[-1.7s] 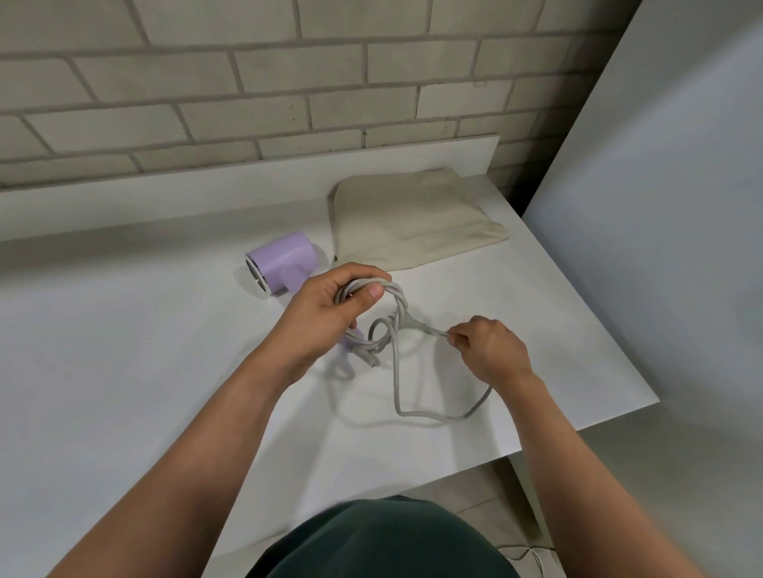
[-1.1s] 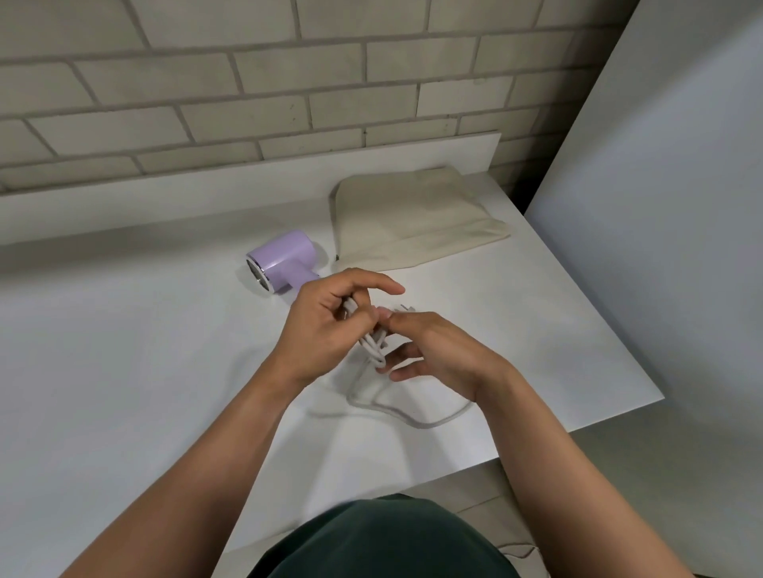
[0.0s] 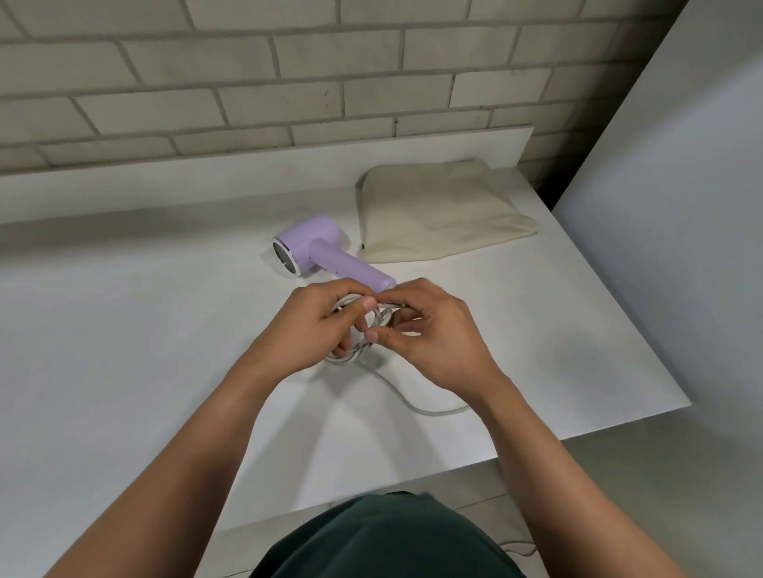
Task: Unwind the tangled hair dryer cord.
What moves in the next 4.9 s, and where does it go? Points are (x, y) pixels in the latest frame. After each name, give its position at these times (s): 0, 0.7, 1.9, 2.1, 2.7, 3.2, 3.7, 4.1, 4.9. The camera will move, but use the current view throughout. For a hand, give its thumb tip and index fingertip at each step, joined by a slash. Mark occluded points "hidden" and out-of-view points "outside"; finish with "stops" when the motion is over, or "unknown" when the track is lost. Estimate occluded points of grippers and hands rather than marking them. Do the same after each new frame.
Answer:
gray hair dryer power cord: (361, 334) (389, 305) (407, 314) (407, 311) (398, 310) (397, 303) (400, 302) (398, 295) (397, 294)
left hand: (370, 297)/(380, 305) (366, 257)/(382, 261) (375, 268)/(392, 284) (374, 262)/(391, 282) (391, 236)/(398, 273) (393, 269)/(398, 267) (388, 278)/(405, 263) (386, 271)/(382, 229) (380, 257)/(386, 250)
right hand: (370, 332)/(372, 294) (389, 303)/(394, 303) (465, 280)/(461, 277) (474, 259)/(471, 271) (407, 251)/(399, 259) (440, 232)/(433, 235) (399, 263)/(389, 248) (432, 222)/(428, 220) (413, 236)/(414, 240)

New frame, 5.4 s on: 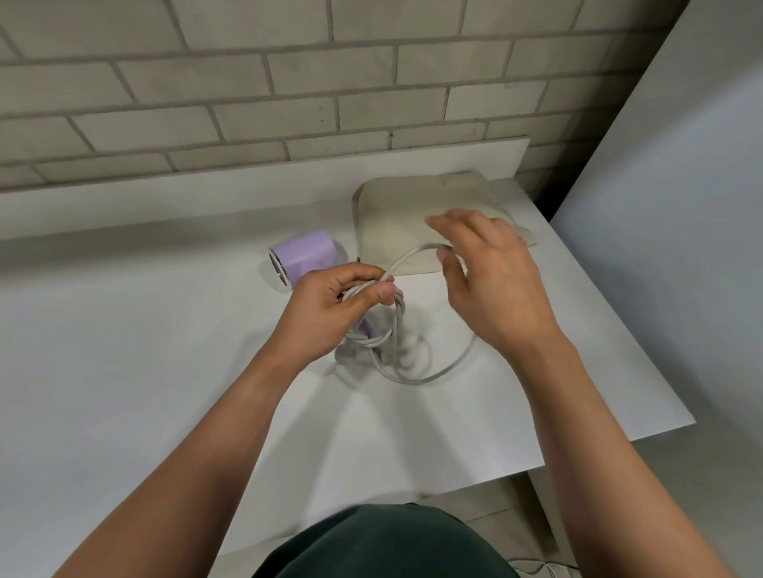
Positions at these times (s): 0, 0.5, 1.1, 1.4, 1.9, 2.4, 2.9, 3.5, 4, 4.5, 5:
gray hair dryer power cord: (391, 324) (383, 327) (380, 328) (388, 330) (379, 337) (379, 336) (383, 318) (378, 325) (366, 326) (373, 347) (384, 332)
left hand: (388, 285)/(391, 288) (380, 299)/(380, 290) (388, 312)/(381, 286) (383, 292)/(385, 289) (359, 284)/(368, 283) (372, 290)/(377, 293) (357, 265)/(369, 261) (360, 289)/(373, 281) (344, 281)/(360, 276) (362, 306)/(372, 285) (376, 319)/(372, 297)
right hand: (445, 250)/(429, 224) (432, 233)/(427, 226) (421, 264)/(413, 255) (447, 248)/(435, 242) (489, 298)/(474, 299) (474, 322)/(470, 307) (390, 331)/(391, 311) (378, 326)/(375, 320) (370, 325)/(373, 320) (415, 322)/(405, 278) (407, 294)/(402, 288)

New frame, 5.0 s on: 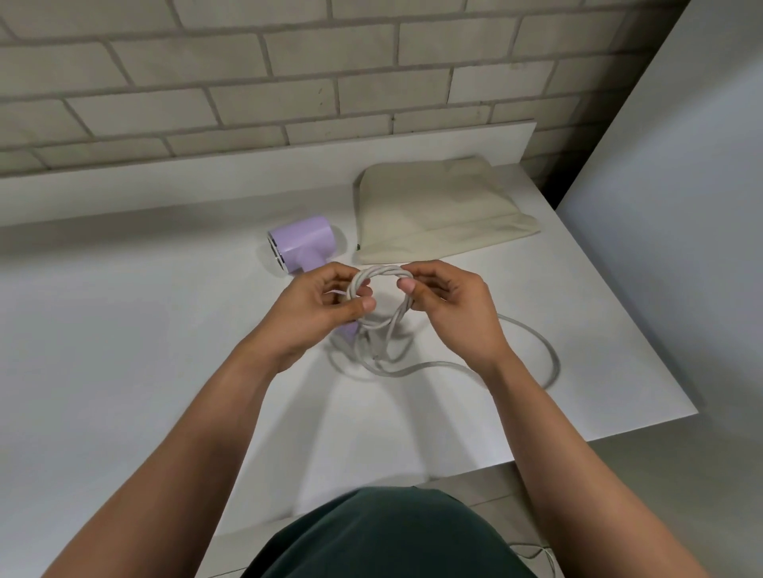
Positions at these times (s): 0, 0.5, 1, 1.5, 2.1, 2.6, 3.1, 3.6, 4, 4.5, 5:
gray hair dryer power cord: (381, 319) (391, 304) (398, 298) (394, 298) (385, 316) (389, 307) (383, 307) (387, 281) (388, 286) (372, 278) (384, 275)
left hand: (373, 305)/(369, 284) (362, 311)/(376, 302) (365, 304)/(367, 296) (373, 290)/(372, 270) (378, 280)/(387, 276) (368, 275)/(377, 273) (366, 267)/(376, 265) (366, 266)/(377, 264) (367, 271)/(376, 272) (355, 264)/(363, 262) (371, 270)/(378, 268)
right hand: (405, 281)/(400, 274) (423, 270)/(419, 264) (430, 268)/(430, 246) (417, 270)/(418, 250) (389, 284)/(379, 270) (431, 235)/(430, 237) (404, 253)/(401, 252) (462, 209)/(457, 202) (444, 267)/(438, 250) (438, 217)/(436, 218) (431, 269)/(425, 243)

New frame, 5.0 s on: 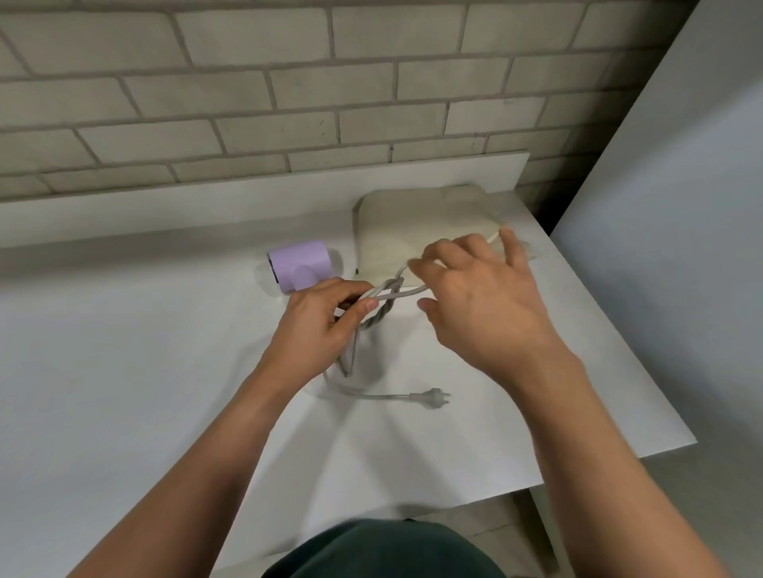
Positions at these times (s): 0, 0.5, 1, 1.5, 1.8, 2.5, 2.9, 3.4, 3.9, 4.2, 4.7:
gray hair dryer power cord: (381, 304) (366, 307) (378, 302) (368, 302) (374, 298) (372, 315) (367, 303) (377, 314) (382, 318) (387, 321) (389, 346)
left hand: (368, 298)/(376, 296) (363, 309)/(369, 296) (362, 299)/(372, 291) (355, 305)/(361, 294) (355, 306)/(362, 305) (357, 319)/(367, 314) (330, 307)/(337, 304) (348, 318)/(349, 305) (364, 346)/(361, 324) (369, 344)/(372, 328) (357, 307)/(364, 285)
right hand: (428, 299)/(422, 273) (400, 267)/(400, 283) (473, 270)/(439, 237) (399, 254)/(398, 255) (464, 228)/(455, 229) (401, 297)/(400, 292) (491, 254)/(486, 248) (450, 359)/(446, 356) (456, 326)/(450, 321) (399, 310)/(383, 302) (405, 329)/(392, 321)

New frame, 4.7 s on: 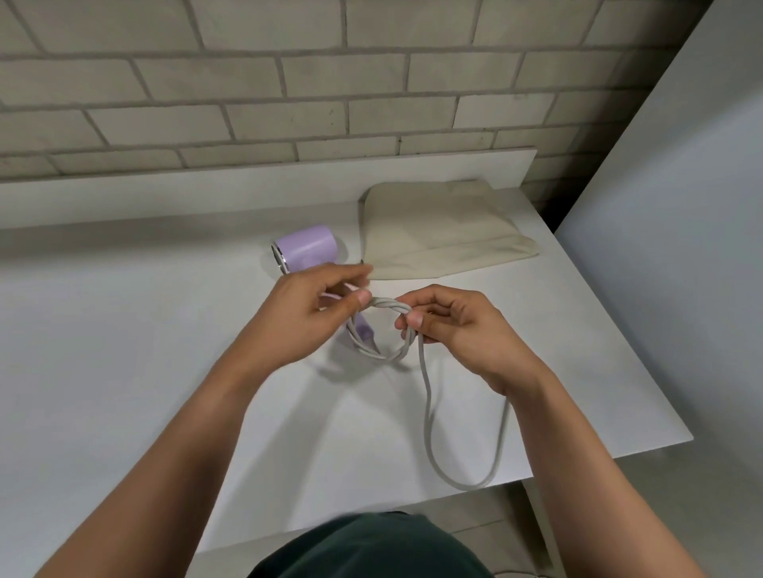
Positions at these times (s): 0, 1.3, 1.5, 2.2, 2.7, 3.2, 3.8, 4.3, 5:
gray hair dryer power cord: (396, 334) (354, 354) (361, 352) (374, 341) (374, 347) (353, 328) (363, 319) (369, 303) (372, 305)
left hand: (365, 294)/(373, 272) (345, 312)/(345, 333) (332, 304)/(329, 322) (367, 274)/(368, 281) (366, 298)/(379, 286) (305, 243)/(315, 219) (324, 238)/(331, 246) (343, 225)/(346, 225) (347, 217)/(353, 209)
right hand: (412, 317)/(399, 309) (373, 324)/(361, 322) (373, 330)/(368, 325) (378, 317)/(380, 303) (381, 316)/(369, 307) (363, 306)/(352, 307) (380, 296)/(370, 280) (386, 285)/(375, 274) (396, 283)/(385, 275)

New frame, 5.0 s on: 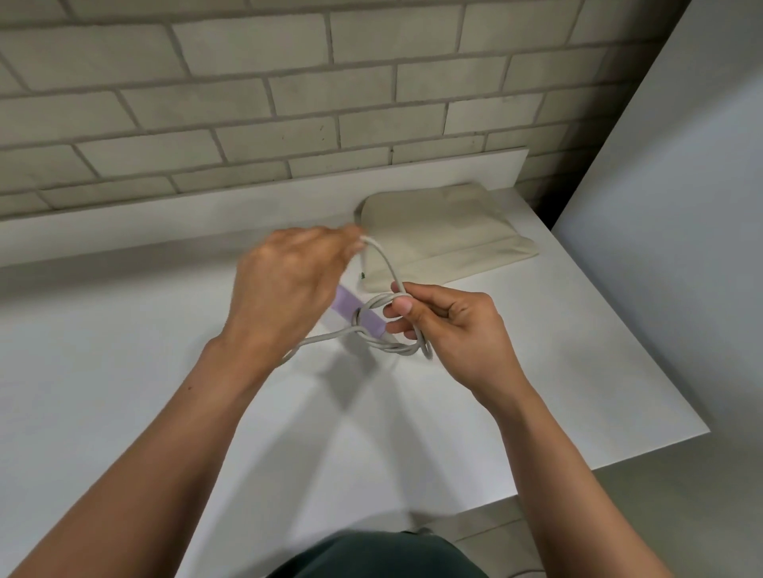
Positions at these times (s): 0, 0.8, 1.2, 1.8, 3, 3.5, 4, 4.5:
gray hair dryer power cord: (381, 327) (390, 324) (385, 332) (381, 326) (380, 326) (379, 332) (389, 355) (382, 352)
left hand: (350, 241)/(355, 231) (372, 266)/(383, 257) (328, 252)/(338, 213) (357, 237)/(364, 233) (311, 314)/(335, 320) (334, 283)/(352, 275) (346, 349)/(367, 331) (376, 335)/(373, 340)
right hand: (403, 302)/(392, 295) (411, 299)/(398, 291) (405, 307)/(393, 308) (406, 306)/(395, 298) (421, 289)/(406, 287) (421, 289)/(406, 292) (402, 296)/(388, 308) (375, 368)/(373, 330)

